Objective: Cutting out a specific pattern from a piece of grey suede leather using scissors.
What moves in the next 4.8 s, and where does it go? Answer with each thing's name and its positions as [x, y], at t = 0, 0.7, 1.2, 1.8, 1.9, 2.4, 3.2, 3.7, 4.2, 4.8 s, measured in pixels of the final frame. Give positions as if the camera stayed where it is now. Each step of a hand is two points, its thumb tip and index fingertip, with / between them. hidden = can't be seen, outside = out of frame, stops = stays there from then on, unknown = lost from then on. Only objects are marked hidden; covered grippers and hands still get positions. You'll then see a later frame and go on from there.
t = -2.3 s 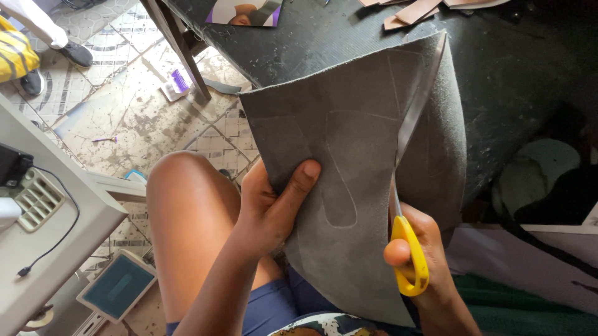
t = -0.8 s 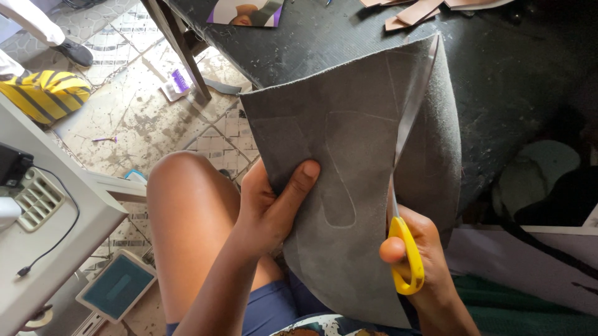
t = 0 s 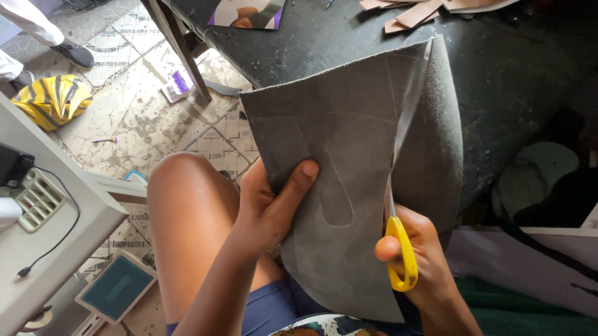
grey suede leather sheet: [357, 177] [356, 182] [355, 178] [374, 128] [366, 138] [371, 125] [371, 126] [335, 138] [355, 138] [355, 136]
yellow-handled scissors: [391, 191] [388, 191] [377, 181] [379, 171] [380, 172] [379, 173] [364, 196] [354, 191] [364, 194] [367, 204]
left hand: [309, 168]/[317, 162] [307, 167]/[313, 159] [295, 166]/[304, 146] [307, 131]/[328, 123] [322, 156]/[330, 163] [313, 158]/[343, 132] [383, 134]/[372, 118] [319, 139]/[321, 142] [371, 145]/[356, 170] [360, 157]/[357, 182]
right hand: [385, 246]/[378, 240] [387, 246]/[365, 230] [386, 260]/[350, 233] [401, 208]/[336, 217] [403, 203]/[340, 214] [391, 209]/[336, 211] [370, 226]/[327, 227] [382, 216]/[328, 237] [380, 219]/[335, 236] [388, 262]/[327, 240]

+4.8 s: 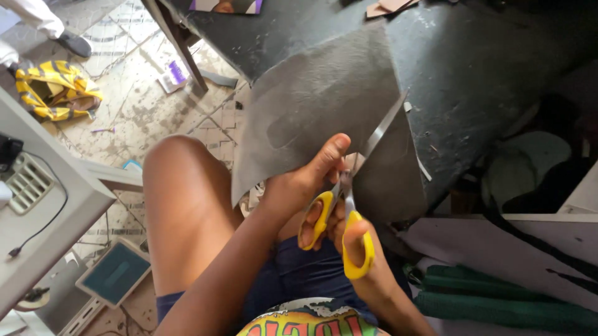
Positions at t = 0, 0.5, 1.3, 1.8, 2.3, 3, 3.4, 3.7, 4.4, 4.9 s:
grey suede leather sheet: [336, 117] [329, 115] [327, 115] [326, 116] [329, 113] [322, 116] [318, 117] stops
yellow-handled scissors: [347, 182] [342, 185] [337, 183] [336, 184] [340, 180] [336, 180] [333, 181] [333, 184] [333, 187] [334, 189]
left hand: [340, 136]/[340, 163] [327, 139]/[331, 160] [326, 137]/[330, 165] [322, 135]/[327, 156] [329, 137]/[334, 168] [324, 131]/[325, 167] [320, 132]/[317, 165] [319, 134]/[317, 161] [319, 138]/[316, 161] [321, 140]/[318, 162]
right hand: [363, 234]/[310, 219] [345, 246]/[304, 228] [349, 253]/[302, 220] [345, 258]/[296, 220] [361, 248]/[302, 223] [339, 247]/[306, 223] [343, 251]/[308, 226] [342, 250]/[309, 230] [339, 234]/[309, 237] [340, 244]/[309, 240]

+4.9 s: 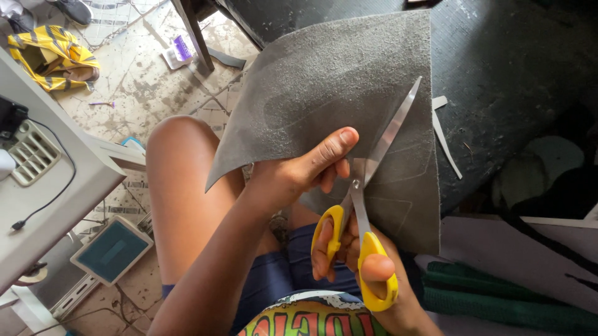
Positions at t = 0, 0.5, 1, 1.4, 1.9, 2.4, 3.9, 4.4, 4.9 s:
left hand: [351, 133]/[343, 156] [350, 132]/[341, 162] [350, 131]/[339, 166] [350, 130]/[340, 167] [351, 130]/[343, 166] [356, 136]/[348, 168] [353, 134]/[347, 176] stops

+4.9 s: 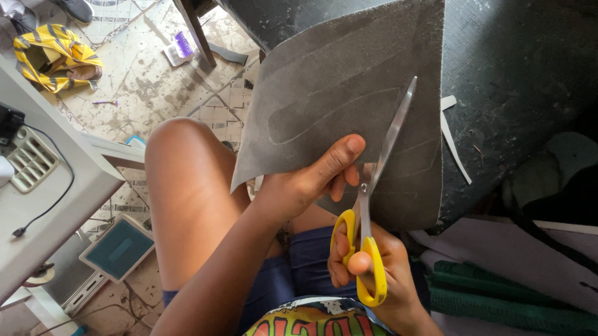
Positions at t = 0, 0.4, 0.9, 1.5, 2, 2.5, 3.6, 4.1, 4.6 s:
grey suede leather sheet: [355, 107] [355, 107] [354, 107] [354, 106] [365, 120] [362, 116] stops
yellow-handled scissors: [364, 189] [364, 189] [364, 190] [363, 189] [382, 191] stops
left hand: [354, 137]/[349, 184] [351, 138]/[348, 186] [350, 138]/[348, 185] [352, 139]/[348, 185] [368, 156]/[365, 198] [366, 151]/[360, 191] [364, 156]/[360, 199] stops
right hand: [355, 253]/[338, 246] [361, 258]/[338, 248] [363, 255]/[339, 249] [360, 251]/[340, 250] [384, 249]/[348, 232] [388, 246]/[351, 235] [379, 250]/[353, 237] [384, 253]/[353, 238] [382, 255]/[354, 240]

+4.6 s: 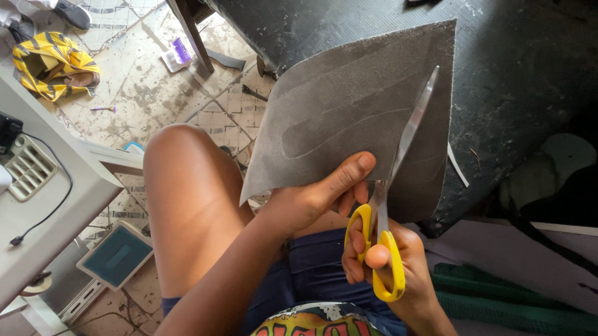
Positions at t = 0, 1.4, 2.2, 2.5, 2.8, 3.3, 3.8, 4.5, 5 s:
grey suede leather sheet: [364, 117] [362, 115] [356, 116] [361, 126] [359, 124] [361, 125] [437, 94] [415, 103] [406, 124]
yellow-handled scissors: [380, 191] [380, 192] [379, 191] [387, 191] [385, 188] [384, 188] [434, 190] [405, 197] [413, 197]
left hand: [363, 158]/[358, 204] [360, 158]/[358, 202] [361, 154]/[355, 196] [365, 163]/[361, 199] [363, 161]/[359, 196] [365, 163]/[360, 190] [415, 141]/[414, 124] [406, 73]/outside [396, 125]/[343, 71]
right hand: [381, 257]/[354, 242] [377, 245]/[354, 244] [372, 238]/[354, 236] [372, 247]/[357, 227] [376, 239]/[358, 230] [377, 235]/[356, 230] [414, 262]/[372, 233] [403, 239]/[359, 240] [443, 240]/[355, 224]

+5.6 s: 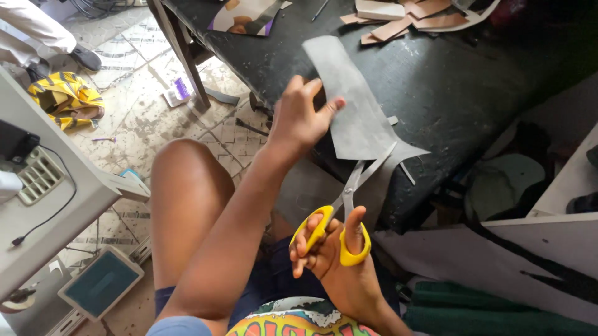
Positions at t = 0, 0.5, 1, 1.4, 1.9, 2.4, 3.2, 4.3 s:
grey suede leather sheet: [360, 126] [357, 133] [338, 129] [331, 135] [353, 125] [346, 137] [345, 132] [360, 138]
yellow-handled scissors: [349, 191] [354, 192] [339, 195] [339, 199] [352, 193] [343, 198] [345, 195] [343, 208]
left hand: [338, 104]/[320, 96] [342, 163]/[337, 184] [321, 143]/[332, 140] [345, 163]/[332, 135] [360, 139]/[353, 114] [336, 160]/[341, 157] [337, 154]/[320, 98] [334, 126]/[314, 94]
right hand: [367, 212]/[310, 228] [371, 212]/[316, 228] [364, 217]/[304, 237] [360, 215]/[310, 236] [371, 219]/[316, 233] [358, 230]/[306, 242] [345, 254]/[308, 242] [339, 263]/[306, 233]

